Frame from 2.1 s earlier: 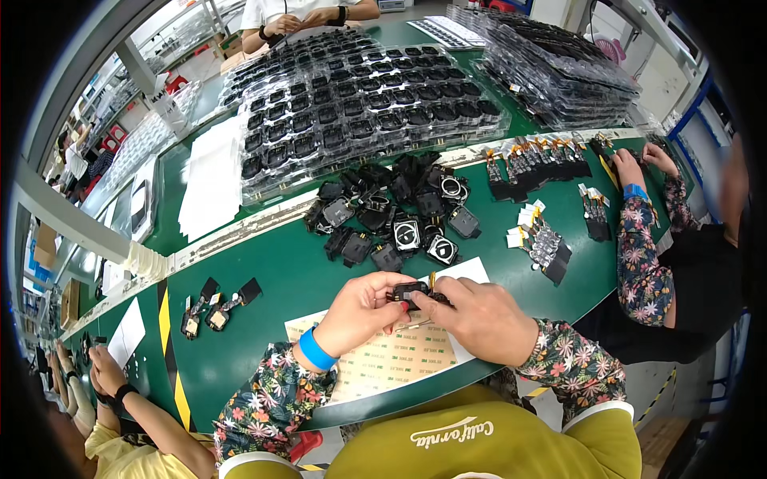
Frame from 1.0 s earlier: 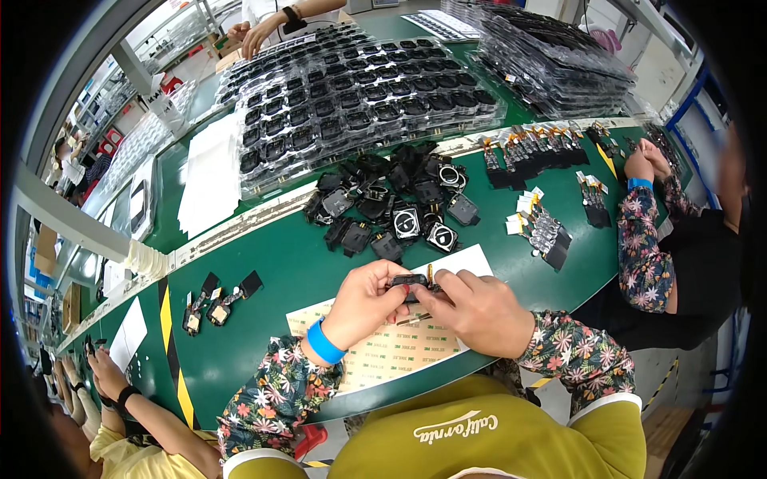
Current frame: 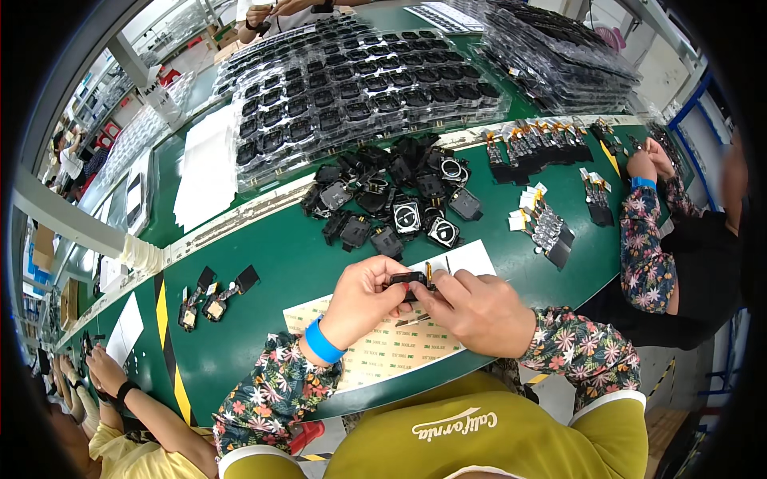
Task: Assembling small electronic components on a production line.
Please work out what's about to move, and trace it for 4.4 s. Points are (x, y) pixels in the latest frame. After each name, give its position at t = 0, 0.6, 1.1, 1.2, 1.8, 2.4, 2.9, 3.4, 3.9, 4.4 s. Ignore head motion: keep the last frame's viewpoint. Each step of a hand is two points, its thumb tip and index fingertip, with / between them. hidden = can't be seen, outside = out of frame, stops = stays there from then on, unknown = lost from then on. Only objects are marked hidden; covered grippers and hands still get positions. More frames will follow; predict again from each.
metal tweezers: (417, 319) (509, 269) (495, 282) (492, 282) (486, 265) (487, 293) (455, 345) (434, 301) (416, 265) hidden
black watch housing with attached circuit and display: (409, 280) (405, 312) (426, 334) (429, 336) (411, 288) (409, 283) stops
small square 3M adhesive pad: hidden hidden (433, 301) (433, 300) (424, 288) (413, 294) (415, 293) (417, 273) hidden hidden
left hand: (404, 287)/(413, 276) (397, 310)/(408, 301) (411, 338)/(428, 326) (418, 338)/(434, 328) (405, 297)/(415, 284) (406, 288)/(412, 277) (408, 288)/(413, 279) (406, 287)/(411, 274) stops
right hand: (449, 310)/(424, 287) (501, 269)/(487, 269) (481, 284)/(470, 283) (482, 284)/(470, 280) (498, 254)/(481, 244) (465, 293)/(459, 279) (445, 327)/(433, 321) (428, 281)/(429, 261) (421, 284)/(425, 266) (420, 284)/(422, 268)

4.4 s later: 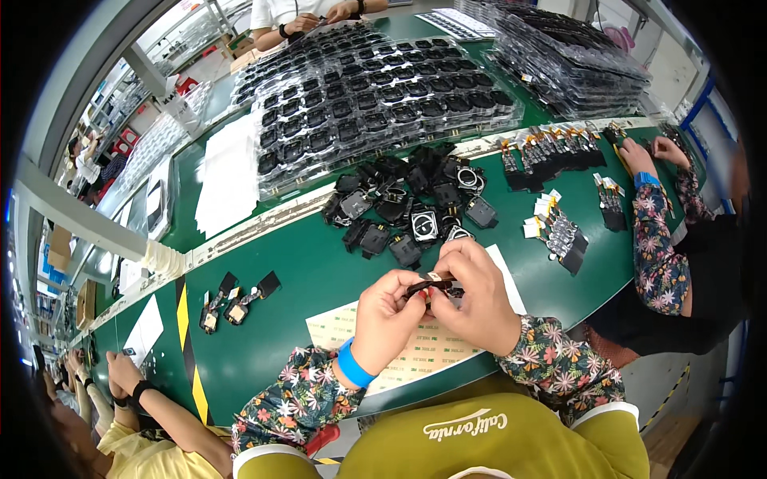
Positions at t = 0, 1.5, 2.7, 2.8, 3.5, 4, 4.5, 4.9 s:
metal tweezers: hidden hidden (520, 236) (504, 237) (495, 265) (443, 325) (443, 328) (436, 336)
flex circuit with battery and display: hidden hidden (510, 252) (485, 256) (468, 281) (450, 293) (453, 297) (449, 305)
left hand: (424, 294)/(429, 281) (433, 257)/(457, 237) (419, 298)/(431, 273) (417, 300)/(430, 271) (418, 301)/(426, 271) (417, 300)/(431, 286) (416, 303)/(430, 287) (417, 300)/(423, 294)
right hand: (438, 292)/(441, 276) (445, 327)/(450, 320) (510, 241)/(508, 244) (485, 246)/(483, 247) (464, 277)/(457, 253) (465, 317)/(434, 295) (469, 323)/(439, 295) (467, 323)/(432, 303)

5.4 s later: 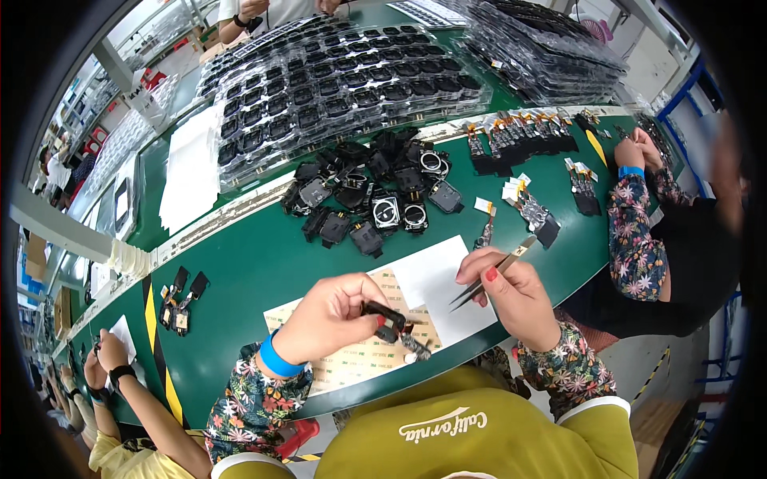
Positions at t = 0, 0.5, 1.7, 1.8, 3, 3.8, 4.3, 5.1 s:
metal tweezers: (493, 273) (479, 292) (470, 281) (470, 284) hidden hidden (398, 311) (479, 232)
black watch housing: (383, 319) (407, 342) (393, 285) (393, 285) (389, 290) (252, 304) (199, 307) hidden
flex circuit with battery and display: (415, 346) (426, 370) (432, 296) (434, 299) (420, 295) (279, 292) (224, 287) hidden
small square 3M adhesive pad: hidden (419, 315) (394, 297) (394, 297) hidden hidden hidden hidden
left hand: (373, 316)/(381, 305) (396, 347)/(411, 337) (383, 291)/(388, 282) (384, 292)/(389, 282) (386, 296)/(385, 286) (380, 293)/(385, 277) (197, 313)/(193, 303) (389, 224)/(390, 197)
right hand: (483, 276)/(464, 277) (470, 294)/(456, 289) (453, 282)/(442, 268) (450, 286)/(441, 269) (410, 291)/(413, 274) (397, 294)/(404, 277) (419, 304)/(398, 285) (485, 238)/(499, 235)

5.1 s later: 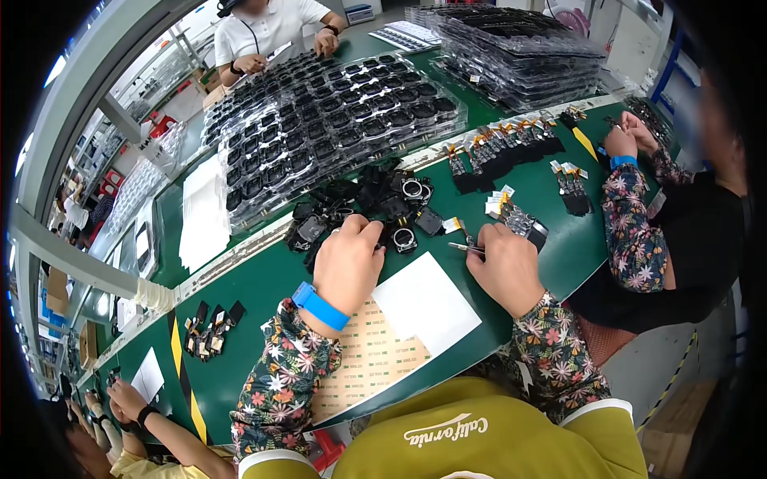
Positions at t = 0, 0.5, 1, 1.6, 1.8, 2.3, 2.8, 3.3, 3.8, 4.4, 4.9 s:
metal tweezers: (467, 249) (485, 238) (420, 218) (405, 246) (409, 253) (409, 267) (412, 268) (415, 269) (428, 274) (417, 316) (390, 335)
black watch housing with white ring: (379, 235) (344, 232) (374, 318) (358, 311) (362, 310) (354, 320) (365, 335) (368, 315) (344, 294) (347, 297) (357, 295)
flex circuit with battery and display: (470, 242) (482, 227) (369, 247) (360, 268) (360, 279) (346, 282) (348, 295) (349, 272) (354, 289) (343, 305) (340, 292)
left hand: (380, 252)/(378, 228) (338, 230)/(342, 217) (369, 317)/(379, 308) (351, 306)/(361, 285) (354, 297)/(362, 281) (346, 298)/(356, 300) (361, 303)/(373, 312) (362, 302)/(375, 301) (344, 298)/(353, 274) (346, 297)/(345, 271) (346, 303)/(353, 283)
right hand: (474, 254)/(487, 250) (491, 227)/(496, 225) (394, 232)/(378, 217) (387, 266)/(368, 249) (387, 275)/(368, 261) (380, 290)/(361, 272) (384, 292)/(352, 274) (398, 267)/(380, 251) (400, 285)/(381, 271) (397, 303)/(376, 294) (401, 313)/(359, 301)

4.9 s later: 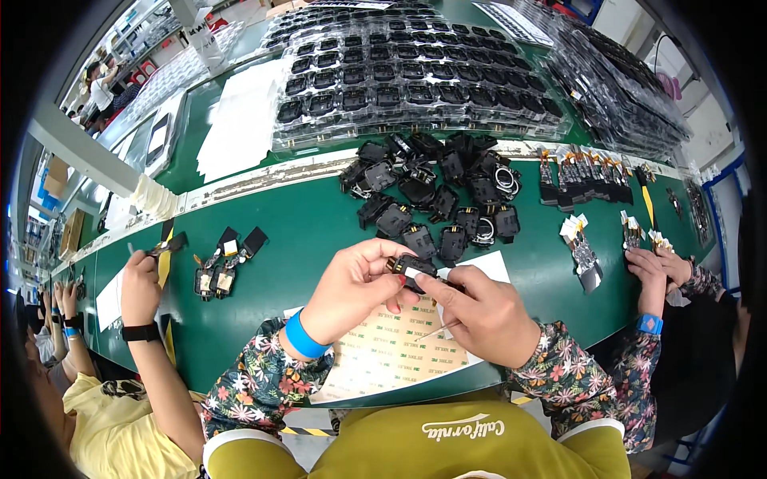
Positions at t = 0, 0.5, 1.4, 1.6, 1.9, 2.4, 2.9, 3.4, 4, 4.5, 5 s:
metal tweezers: (439, 329) (435, 327) (426, 332) (467, 303) (537, 309) (523, 336) (516, 335) (538, 324) (528, 301) (524, 310) (491, 372)
black watch housing with white ring: (413, 272) (413, 271) (405, 280) (403, 279) (411, 276) (444, 298) stops
flex circuit with battery and display: (440, 281) (443, 283) (435, 291) (437, 285) (446, 260) (481, 295) (484, 298) (486, 301) (487, 294) (478, 300) (475, 299)
small square 3M adhesive pad: hidden hidden hidden hidden hidden hidden (452, 343) (474, 330) (446, 314) (449, 311) (450, 307)
left hand: (400, 277)/(415, 256) (400, 280)/(413, 263) (401, 282)/(404, 275) (398, 278)/(400, 274) (408, 271)/(410, 267) (438, 298)/(441, 290) (440, 303)/(444, 293) stops
right hand: (454, 307)/(421, 282) (453, 310)/(419, 279) (445, 308)/(418, 290) (456, 293)/(436, 273) (515, 305)/(499, 306) (502, 340)/(506, 330) (500, 333)/(500, 324) (532, 318)/(526, 310) (514, 297)/(504, 284) (497, 305)/(493, 290) (475, 340)/(467, 332)

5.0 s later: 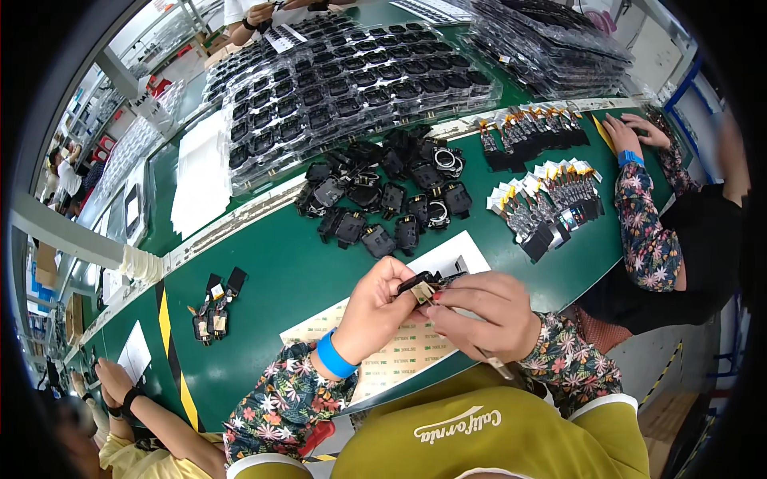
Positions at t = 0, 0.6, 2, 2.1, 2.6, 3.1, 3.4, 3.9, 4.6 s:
metal tweezers: (475, 342) hidden (363, 352) (360, 351) (351, 342) (361, 334) (401, 299) (510, 236) (559, 207)
black watch housing with white ring: (415, 284) (418, 278) (189, 292) hidden hidden hidden hidden hidden hidden
black watch housing: (379, 241) (379, 241) (379, 241) (379, 241) (378, 230) (378, 220) (382, 257) (416, 276) (408, 286)
small square 3M adhesive pad: (422, 292) (422, 268) hidden hidden hidden hidden hidden hidden hidden
left hand: (418, 289)/(417, 280) (419, 288)/(417, 275) (198, 312)/(191, 293) (211, 307)/(203, 287) (404, 226)/(406, 211) (389, 240)/(391, 230) (375, 267)/(383, 259) (405, 293)/(408, 283) (400, 288)/(411, 285)
right hand: (452, 317)/(437, 309) (434, 275)/(436, 260) (380, 336)/(369, 320) (380, 332)/(370, 316) (374, 328)/(369, 311) (385, 325)/(385, 314) (419, 284)/(424, 279) (516, 238)/(521, 230) (537, 215)/(532, 210)

